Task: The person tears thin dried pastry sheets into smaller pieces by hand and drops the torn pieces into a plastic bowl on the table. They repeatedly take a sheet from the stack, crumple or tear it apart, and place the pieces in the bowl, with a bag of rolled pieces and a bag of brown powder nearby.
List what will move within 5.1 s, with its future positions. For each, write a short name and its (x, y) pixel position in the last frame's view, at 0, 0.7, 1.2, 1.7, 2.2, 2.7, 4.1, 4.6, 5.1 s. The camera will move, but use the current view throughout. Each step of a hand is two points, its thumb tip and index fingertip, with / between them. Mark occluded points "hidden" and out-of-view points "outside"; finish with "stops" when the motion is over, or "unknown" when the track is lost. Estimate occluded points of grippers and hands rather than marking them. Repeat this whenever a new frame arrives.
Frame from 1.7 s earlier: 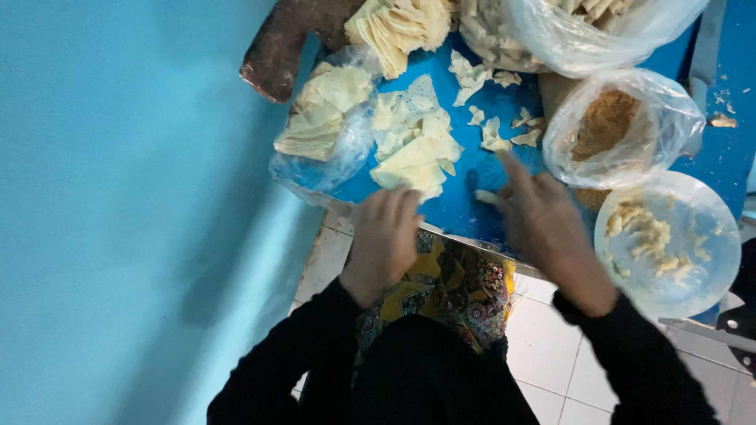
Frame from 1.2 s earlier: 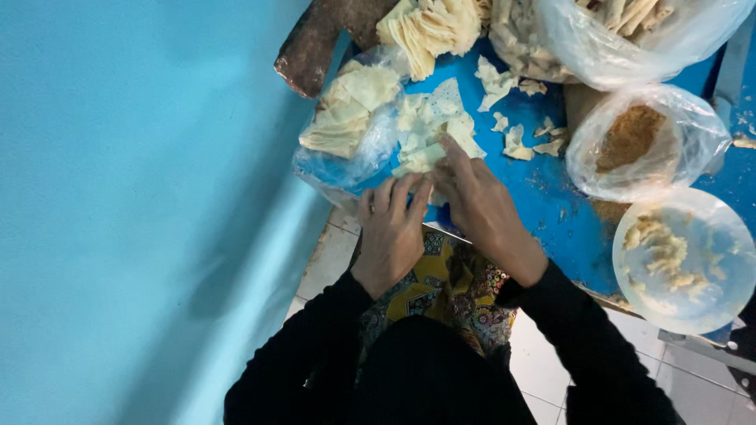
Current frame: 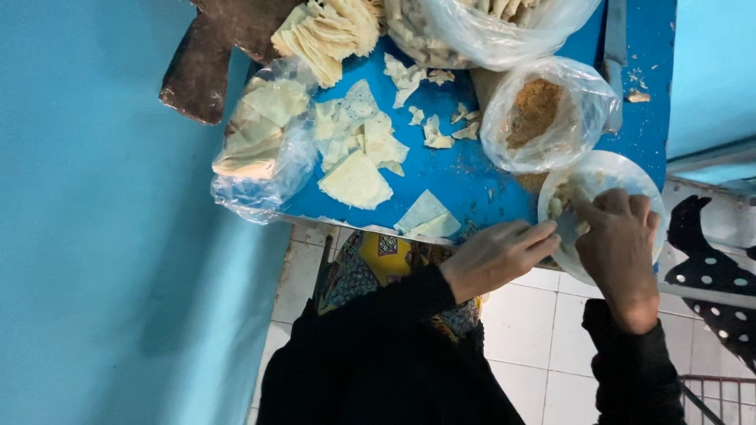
thin triangular pastry wrapper: (426, 216) (436, 214) (435, 213) (440, 216) (443, 214) (423, 223) (437, 210) (432, 201) (438, 207)
left hand: (536, 255)/(551, 243) (429, 248)/(432, 229) (426, 253)/(437, 235) (426, 255)/(440, 236) (426, 258)/(445, 238) (413, 223)/(400, 221) (420, 244)/(429, 227) (424, 231)/(428, 215) (423, 211)/(424, 211)
right hand: (593, 230)/(573, 202) (485, 224)/(450, 200) (458, 213)/(450, 186) (547, 120)/(537, 100) (533, 123)/(536, 112) (428, 219)/(433, 206) (445, 238)/(451, 202) (442, 214)/(438, 180) (443, 214)/(439, 179)

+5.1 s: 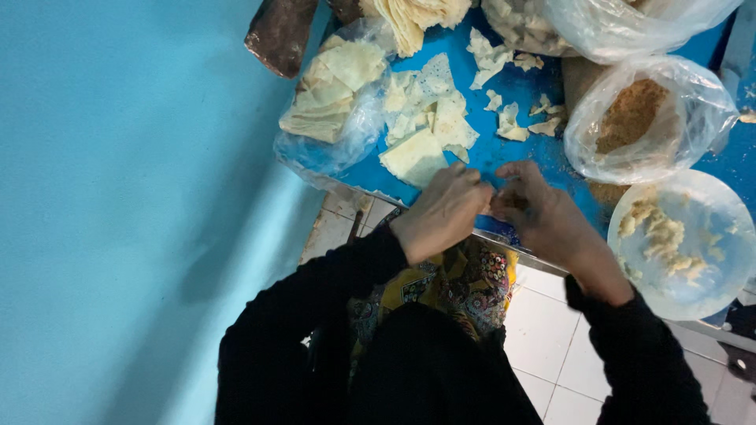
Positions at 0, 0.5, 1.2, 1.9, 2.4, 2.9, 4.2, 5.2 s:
left hand: (476, 202)/(477, 203) (466, 216)/(474, 204) (467, 218)/(470, 208) (487, 203)/(474, 157) (420, 173)/(408, 139) (410, 155)/(408, 127) (479, 242)/(483, 230) (471, 224)/(480, 213)
right hand: (499, 209)/(502, 171) (500, 218)/(505, 195) (508, 220)/(506, 188) (489, 225)/(505, 156) (651, 76)/(699, 23) (429, 167)/(440, 121) (525, 214)/(496, 182) (603, 126)/(611, 122)

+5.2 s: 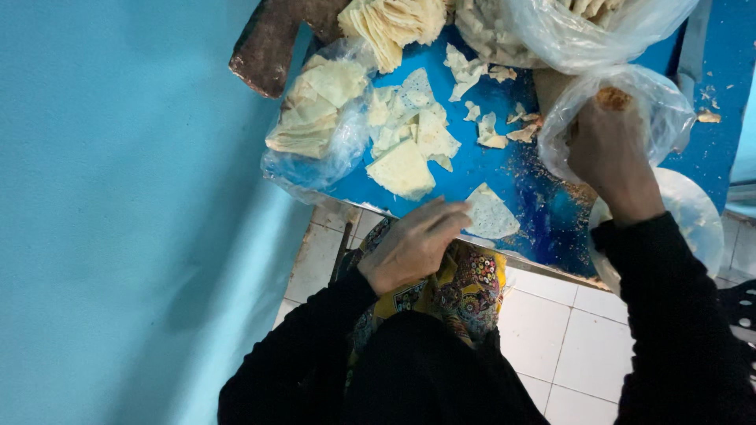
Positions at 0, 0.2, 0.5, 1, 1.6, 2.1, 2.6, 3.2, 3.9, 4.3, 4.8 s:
thin triangular pastry wrapper: (489, 214) (487, 213) (474, 210) (483, 214) (485, 209) (485, 198) (484, 204) (482, 208) (481, 195) (513, 164) hidden
left hand: (457, 230)/(464, 218) (459, 224)/(449, 212) (459, 220)/(448, 214) (461, 217)/(450, 216) (462, 239)/(479, 223) (475, 213)/(477, 207) (468, 210)/(471, 208) (469, 216)/(470, 206) (487, 212)/(472, 166) (395, 179)/(382, 158) (401, 176)/(394, 157)
right hand: (574, 129)/(581, 126) (587, 122)/(609, 111) (483, 223)/(485, 209) (511, 222)/(518, 203) (505, 226)/(511, 200) (490, 211)/(494, 174) (493, 210)/(494, 171) (493, 216)/(499, 183) (480, 225)/(489, 163) (530, 156)/(544, 121) (480, 172)/(468, 131)

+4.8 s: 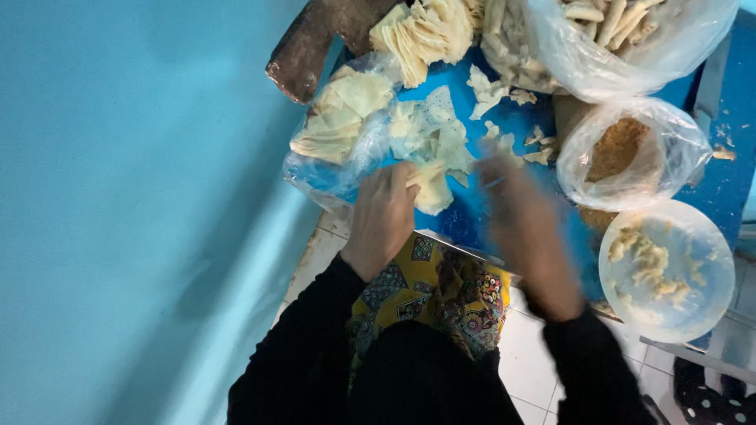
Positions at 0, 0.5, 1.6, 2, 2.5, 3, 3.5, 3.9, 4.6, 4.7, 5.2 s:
small stack of triangular pastry sheets: (430, 187) (425, 180) (427, 184) (426, 179) (419, 172) (419, 183) stops
thin triangular pastry wrapper: hidden hidden (436, 183) (437, 179) (516, 198) (510, 221) (502, 229) (502, 229) (510, 233) stops
left hand: (416, 189)/(412, 170) (424, 191)/(414, 163) (423, 185)/(424, 161) (426, 183)/(419, 166) (452, 203)/(457, 185) (505, 248)/(523, 239) (577, 277)/(593, 270) (557, 273)/(572, 258) (480, 263)/(492, 244) (483, 262)/(495, 243) (473, 256)/(491, 243)
right hand: (496, 191)/(488, 150) (442, 198)/(459, 153) (450, 192)/(478, 142) (442, 194)/(477, 142) (533, 210)/(586, 158) (583, 261)/(599, 220) (644, 284)/(627, 255) (646, 266)/(623, 253) (542, 233)/(525, 199) (536, 240)/(513, 208) (594, 215)/(583, 206)

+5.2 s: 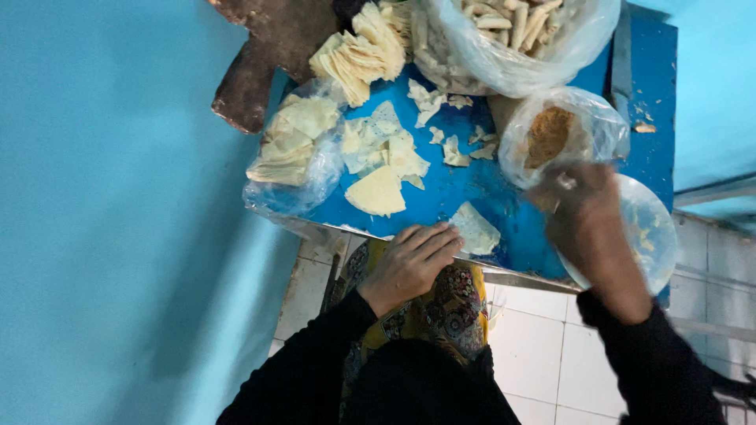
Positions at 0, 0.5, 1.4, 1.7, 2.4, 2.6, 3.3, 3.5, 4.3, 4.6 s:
thin triangular pastry wrapper: (474, 230) (476, 231) (468, 232) (472, 231) (473, 231) (473, 231) (467, 219) (468, 216) (469, 225) (462, 228)
left hand: (444, 255)/(458, 240) (452, 257)/(457, 241) (446, 238)/(436, 240) (453, 247)/(456, 238) (451, 252)/(463, 237) (454, 252)/(462, 242) (455, 249)/(459, 238) (459, 232)/(459, 227) (456, 238)/(457, 226) (448, 257)/(450, 233)
right hand: (544, 199)/(532, 192) (518, 142)/(529, 128) (497, 240)/(495, 227) (492, 233)/(497, 218) (497, 235)/(499, 209) (495, 237)/(496, 210) (475, 243)/(475, 212) (475, 237)/(477, 206) (478, 233)/(480, 204) (481, 250)/(479, 226)

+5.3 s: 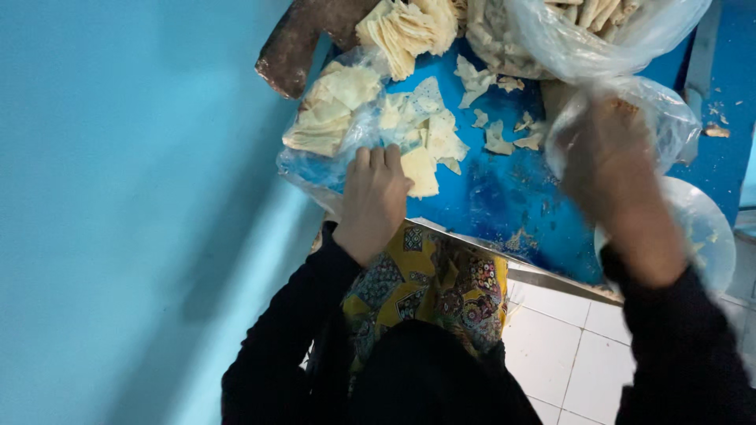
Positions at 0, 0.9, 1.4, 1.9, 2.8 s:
small stack of triangular pastry sheets: (417, 172) (438, 140) (536, 214) (458, 197) (455, 200)
left hand: (412, 180)/(396, 159) (421, 148)/(411, 119) (412, 157)/(424, 149) (448, 189)/(462, 182) (456, 192)/(455, 168)
right hand: (578, 136)/(589, 73) (449, 144)/(487, 57) (529, 212)/(553, 150) (478, 189)/(503, 125) (520, 195)/(553, 151)

